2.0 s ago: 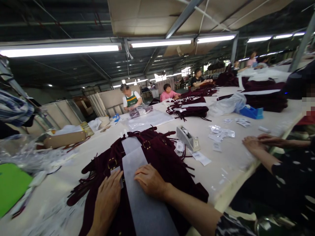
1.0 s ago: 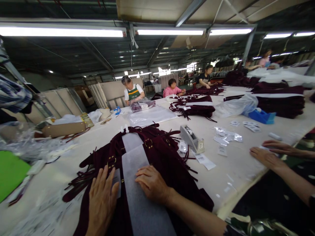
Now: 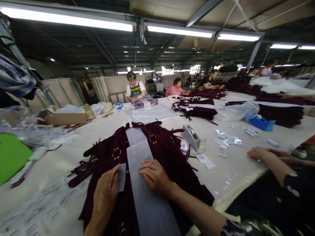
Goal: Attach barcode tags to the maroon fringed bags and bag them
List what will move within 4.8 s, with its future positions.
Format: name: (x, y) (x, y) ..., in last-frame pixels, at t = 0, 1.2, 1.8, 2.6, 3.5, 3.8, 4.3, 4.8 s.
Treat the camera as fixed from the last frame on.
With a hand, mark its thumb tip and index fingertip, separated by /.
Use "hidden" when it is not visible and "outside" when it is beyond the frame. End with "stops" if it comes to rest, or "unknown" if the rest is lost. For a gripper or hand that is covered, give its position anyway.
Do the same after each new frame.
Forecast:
white barcode hang tag: (121, 178) (126, 178) (128, 180) hidden (119, 179) stops
left hand: (117, 175)/(119, 166) (125, 175)/(125, 161) (127, 183)/(124, 168) (40, 215)/(34, 204) (33, 213)/(29, 208) (33, 208)/(28, 205) (29, 198)/(27, 201) (21, 197)/(21, 200)
right hand: (144, 173)/(140, 174) (145, 173)/(141, 174) (143, 174)/(140, 173) (112, 187)/(111, 173) (124, 180)/(120, 166) (125, 182)/(119, 170) stops

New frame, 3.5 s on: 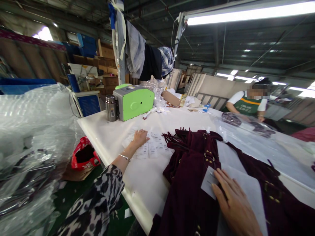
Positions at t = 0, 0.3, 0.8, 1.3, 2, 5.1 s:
left hand: (148, 137)/(148, 133) (149, 135)/(148, 132) (151, 129)/(149, 130) (152, 127)/(150, 128) (150, 126)/(148, 128) unknown

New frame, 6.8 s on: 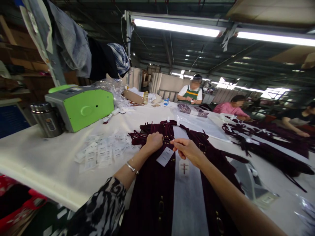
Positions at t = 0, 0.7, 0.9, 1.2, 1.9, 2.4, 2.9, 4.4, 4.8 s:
white tag in clear sleeve: (184, 168) (182, 160) (183, 158) (182, 160) (183, 154) (178, 148) (166, 140) (161, 134) (163, 136)
white barcode hang tag: (165, 156) (165, 156) (165, 156) (165, 156) (165, 156) (165, 156) (160, 151) (159, 147) (160, 147)
left hand: (161, 138)/(163, 140) (161, 141)/(166, 139) (162, 140)/(166, 139) (162, 140)/(167, 137) (162, 140)/(166, 139) (161, 138)/(162, 138) (158, 132)/(156, 134) (159, 133)/(158, 136) (161, 135)/(159, 135)
right hand: (172, 142)/(171, 144) (171, 139)/(170, 141) (170, 138)/(170, 142) (168, 139)/(169, 142) (163, 142)/(165, 145) (173, 145)/(168, 140) (165, 142)/(164, 139) (166, 136)/(166, 136) (164, 136)/(165, 140)

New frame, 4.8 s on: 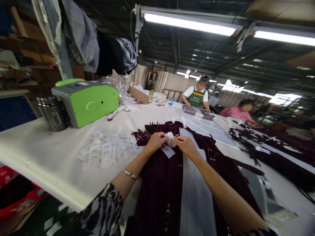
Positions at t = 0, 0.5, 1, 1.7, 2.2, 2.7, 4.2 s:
white tag in clear sleeve: (170, 139) (173, 142) (171, 145) (261, 179) (253, 179) (273, 165) (171, 143)
white barcode hang tag: (168, 151) (166, 151) (162, 152) (162, 154) (162, 154) (168, 153) (164, 152)
left hand: (168, 138)/(167, 138) (170, 138)/(169, 139) (167, 137)/(166, 137) (170, 140)/(169, 140) (169, 140)/(169, 141) (181, 133)/(180, 132) (166, 135)/(164, 139)
right hand: (172, 139)/(173, 143) (173, 139)/(171, 139) (179, 146)/(176, 144) (265, 194)/(259, 187) (236, 183)/(237, 182) (269, 157)/(265, 160) (177, 142)/(177, 147)

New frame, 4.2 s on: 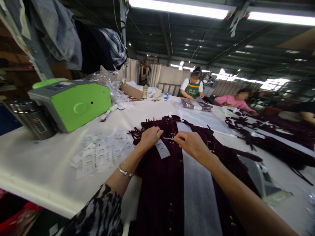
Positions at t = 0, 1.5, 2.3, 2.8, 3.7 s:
white tag in clear sleeve: (169, 139) (171, 139) (172, 140) (173, 131) (167, 134)
left hand: (163, 131)/(162, 135) (166, 139)/(168, 139) (161, 133)/(160, 133) (163, 132)/(162, 132) (167, 132)/(167, 131)
right hand: (175, 138)/(176, 143) (172, 137)/(171, 142) (173, 135)/(171, 134) (176, 128)/(176, 131) (170, 132)/(169, 133)

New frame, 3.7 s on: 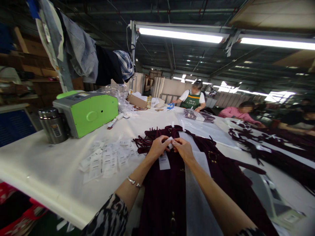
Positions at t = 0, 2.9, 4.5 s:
maroon fringed bag with white paper band: (197, 185) (285, 97) hidden
left hand: (169, 141)/(169, 140) (281, 90)/(277, 86) (194, 140)/(190, 136)
right hand: (172, 141)/(172, 142) outside unknown

